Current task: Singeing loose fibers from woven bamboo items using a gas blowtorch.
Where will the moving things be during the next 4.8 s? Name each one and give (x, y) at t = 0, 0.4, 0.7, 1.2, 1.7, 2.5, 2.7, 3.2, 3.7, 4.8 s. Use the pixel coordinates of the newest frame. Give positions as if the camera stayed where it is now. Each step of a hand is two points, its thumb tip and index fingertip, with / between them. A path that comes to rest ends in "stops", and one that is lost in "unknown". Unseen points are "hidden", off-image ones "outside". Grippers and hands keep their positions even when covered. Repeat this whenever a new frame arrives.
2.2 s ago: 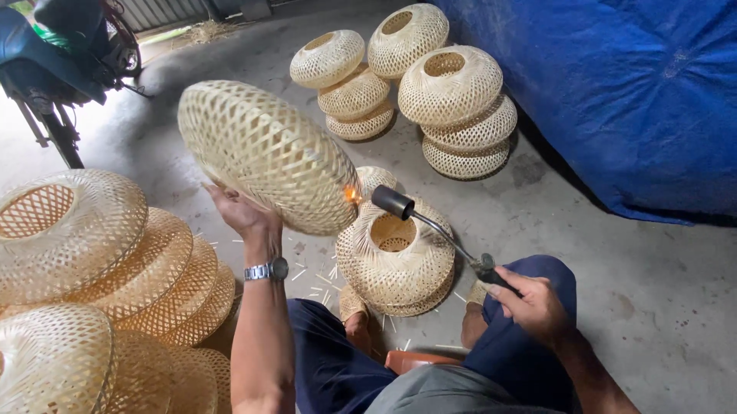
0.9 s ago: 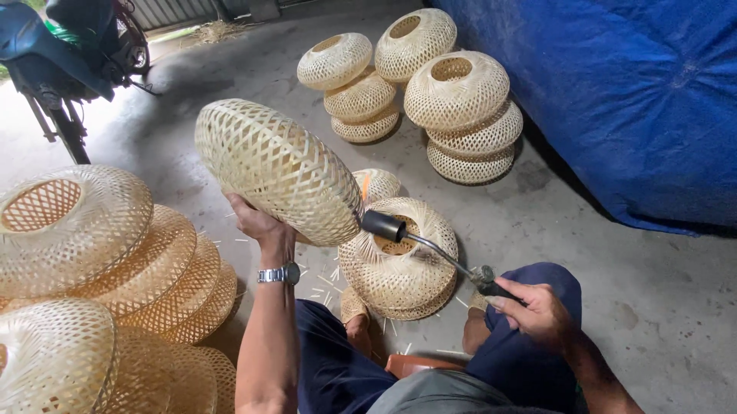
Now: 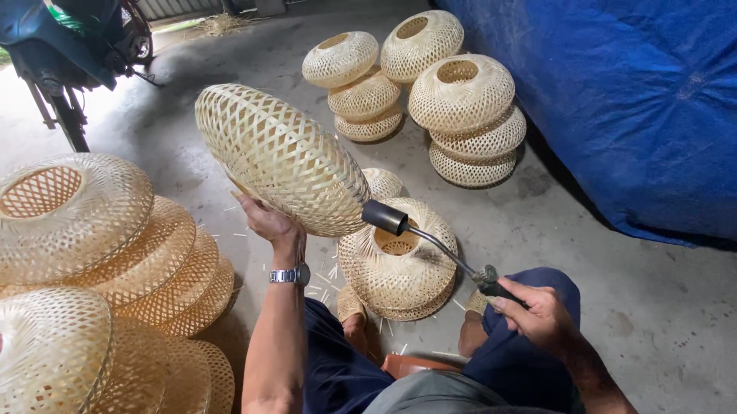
woven bamboo lampshade: (282, 160) (299, 169) (287, 155) (293, 166) (287, 169) (274, 160) (275, 155) (265, 147) (290, 145) (294, 183)
gas blowtorch with black nozzle: (448, 251) (461, 243) (451, 245) (448, 249) (452, 240) (440, 259) (446, 257) (463, 246) (462, 247) (445, 257)
left hand: (236, 198)/(249, 174) (234, 184)/(261, 171) (245, 190)/(265, 178) (238, 186)/(256, 177) (251, 199)/(262, 177) (233, 200)/(258, 180) (229, 198)/(254, 179) (223, 194)/(240, 171) (226, 179)/(261, 167) (252, 192)/(264, 168)
right hand: (497, 301)/(494, 278) (502, 297)/(504, 272) (501, 303)/(498, 276) (496, 304)/(492, 279) (488, 299)/(490, 271) (494, 311)/(493, 285) (499, 314)/(493, 286) (503, 309)/(503, 278) (511, 310)/(508, 284) (491, 311)/(491, 284)

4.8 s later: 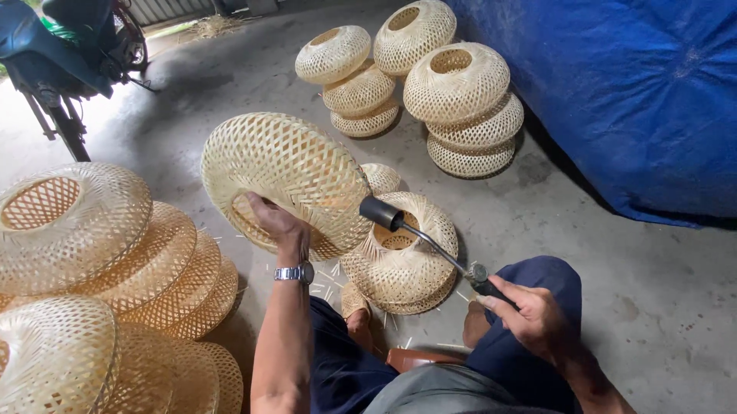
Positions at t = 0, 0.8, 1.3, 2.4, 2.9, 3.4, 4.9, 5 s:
woven bamboo lampshade: (288, 184) (279, 157) (295, 167) (281, 161) (291, 174) (285, 164) stops
gas blowtorch with black nozzle: (442, 251) (457, 246) (452, 257) (438, 258) (440, 246) (447, 241) stops
left hand: (246, 195)/(258, 170) (232, 199)/(249, 173) (222, 195)/(259, 181) (229, 195)/(246, 167) (240, 196)/(252, 168) (233, 197)/(250, 168) (235, 201)/(260, 183) (235, 204)/(262, 186)
right hand: (490, 303)/(489, 276) (506, 307)/(504, 276) (510, 309)/(506, 279) (495, 307)/(494, 280) (492, 304)/(491, 276) (495, 296)/(498, 269) (508, 296)/(503, 269) (508, 292)/(505, 266)

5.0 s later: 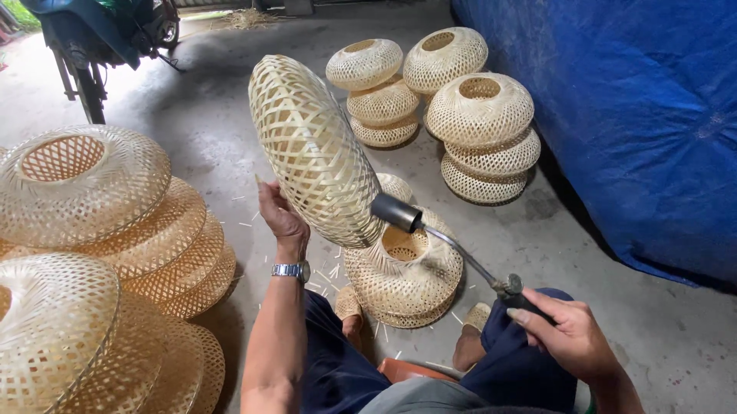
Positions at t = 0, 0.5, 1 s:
woven bamboo lampshade: (316, 152) (313, 157) (331, 178)
gas blowtorch with black nozzle: (463, 252) (457, 258) (478, 243)

